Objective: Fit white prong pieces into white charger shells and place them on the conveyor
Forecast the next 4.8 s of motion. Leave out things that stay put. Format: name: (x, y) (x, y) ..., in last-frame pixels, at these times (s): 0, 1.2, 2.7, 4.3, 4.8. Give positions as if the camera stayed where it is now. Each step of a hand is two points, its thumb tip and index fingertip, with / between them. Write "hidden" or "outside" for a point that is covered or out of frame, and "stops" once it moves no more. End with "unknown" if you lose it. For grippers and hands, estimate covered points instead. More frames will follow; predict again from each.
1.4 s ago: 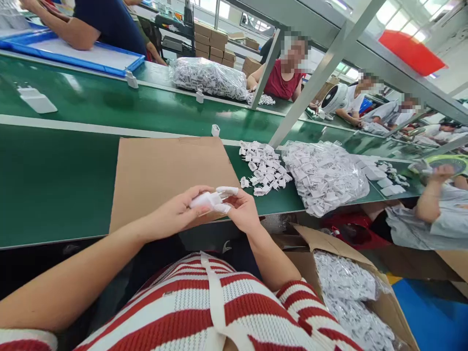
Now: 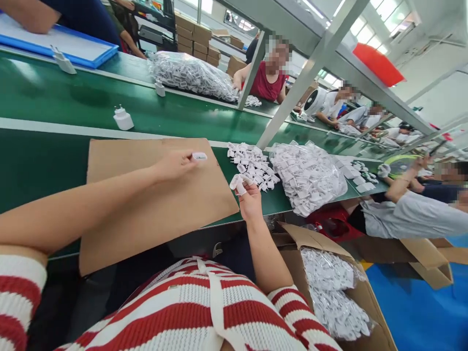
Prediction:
white charger shell: (199, 157) (173, 195) hidden (214, 116) (214, 116)
white prong piece: (237, 182) (186, 191) hidden (213, 109) (213, 109)
left hand: (199, 162)/(199, 157) (197, 200)/(192, 201) (191, 193)/(193, 190) (190, 173)/(190, 155) (247, 166)/(244, 156)
right hand: (237, 184)/(239, 177) (203, 192)/(200, 194) (193, 188)/(190, 188) (226, 185)/(223, 178) (303, 187)/(301, 181)

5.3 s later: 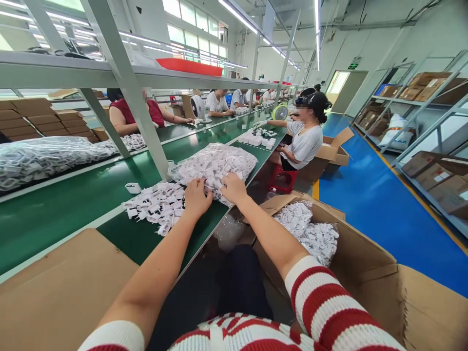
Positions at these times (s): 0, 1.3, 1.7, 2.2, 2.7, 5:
left hand: (209, 190)/(206, 178) (202, 197)/(207, 185) (207, 191)/(202, 189) (195, 184)/(195, 186) (186, 179)/(188, 180) (173, 184)/(175, 185)
right hand: (221, 185)/(220, 181) (212, 195)/(213, 199) (211, 199)/(212, 203) (221, 203)/(217, 209) (220, 203)/(217, 209) unknown

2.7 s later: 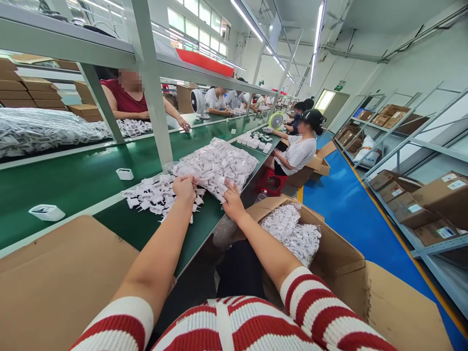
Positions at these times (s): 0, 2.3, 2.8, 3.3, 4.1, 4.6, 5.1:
clear bag of white prong pieces: (217, 166) (214, 171) (216, 170) (217, 173) (219, 177) stops
white charger shell: (124, 174) (124, 174) (124, 174) (124, 174) (124, 174) outside outside
left hand: (192, 173)/(192, 175) (177, 177)/(179, 178) (174, 174)/(178, 176) unknown

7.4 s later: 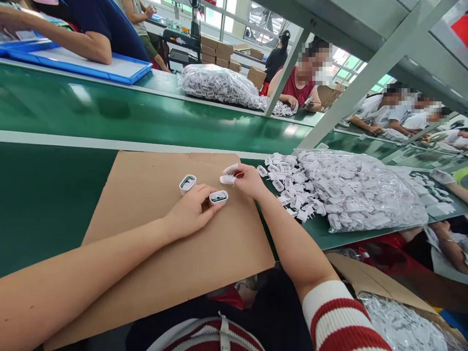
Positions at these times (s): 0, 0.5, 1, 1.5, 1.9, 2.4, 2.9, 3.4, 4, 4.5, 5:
white charger shell: (188, 184) (188, 184) (188, 184) (188, 184) (188, 184) (188, 184) (188, 184) (200, 188) (210, 197) (206, 199) (206, 199)
white charger shell: (219, 197) (214, 193) (210, 196) (208, 197) (216, 196) (194, 128) (178, 129) (111, 136) stops
white prong piece: (227, 179) (207, 185) (190, 196) (194, 198) (222, 196) (195, 121) (178, 122) (106, 128) stops
white prong piece: hidden hidden hidden hidden (265, 172) (258, 170) (242, 173) (229, 191) (229, 187) (210, 196) (209, 195)
left hand: (221, 205)/(221, 198) (221, 201)/(216, 196) (220, 200)/(216, 199) (221, 200)/(214, 200) (222, 199)/(214, 200) (197, 134)/(186, 122) (182, 129)/(170, 141) (206, 194)/(202, 173) (211, 209)/(210, 181) (215, 205)/(212, 199) (216, 206)/(210, 204)
right hand: (223, 180)/(224, 174) (223, 185)/(223, 178) (226, 191)/(215, 190) (228, 192)/(224, 197) (221, 189)/(213, 178) (258, 168)/(257, 168) (236, 171)/(242, 177) (231, 193)/(227, 178) (231, 186)/(226, 182) (215, 194)/(209, 190) (217, 193)/(207, 189)

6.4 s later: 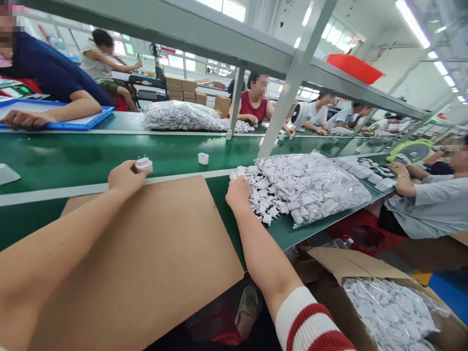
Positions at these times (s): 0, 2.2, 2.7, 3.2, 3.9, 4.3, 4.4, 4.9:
white charger shell: (144, 168) hidden outside stops
white prong piece: (143, 161) hidden outside stops
white charger shell: (203, 158) hidden (187, 213) (180, 216) (177, 219) (182, 219) (182, 218) (183, 226)
white prong piece: (235, 176) (197, 190) (203, 189) (186, 207) (187, 212) (188, 212) (186, 211) (187, 216)
right hand: (234, 191)/(231, 186) (196, 196)/(197, 196) (201, 192)/(199, 187) (186, 208)/(184, 205) (194, 216)/(185, 212) (189, 216)/(184, 210) (186, 216)/(183, 209) (194, 224)/(188, 220)

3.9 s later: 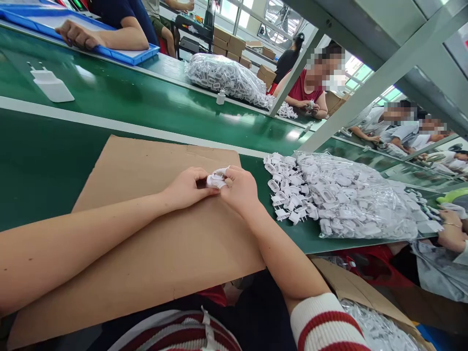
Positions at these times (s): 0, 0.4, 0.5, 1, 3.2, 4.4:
left hand: (221, 189)/(213, 185) (221, 189)/(217, 181) (221, 189)/(218, 177) (218, 193)/(211, 191) (203, 179)/(217, 179) (215, 190)/(217, 175)
right hand: (224, 184)/(215, 177) (219, 183)/(215, 175) (217, 182)/(215, 174) (221, 192)/(215, 186) (213, 190)/(210, 176) (214, 184)/(211, 175)

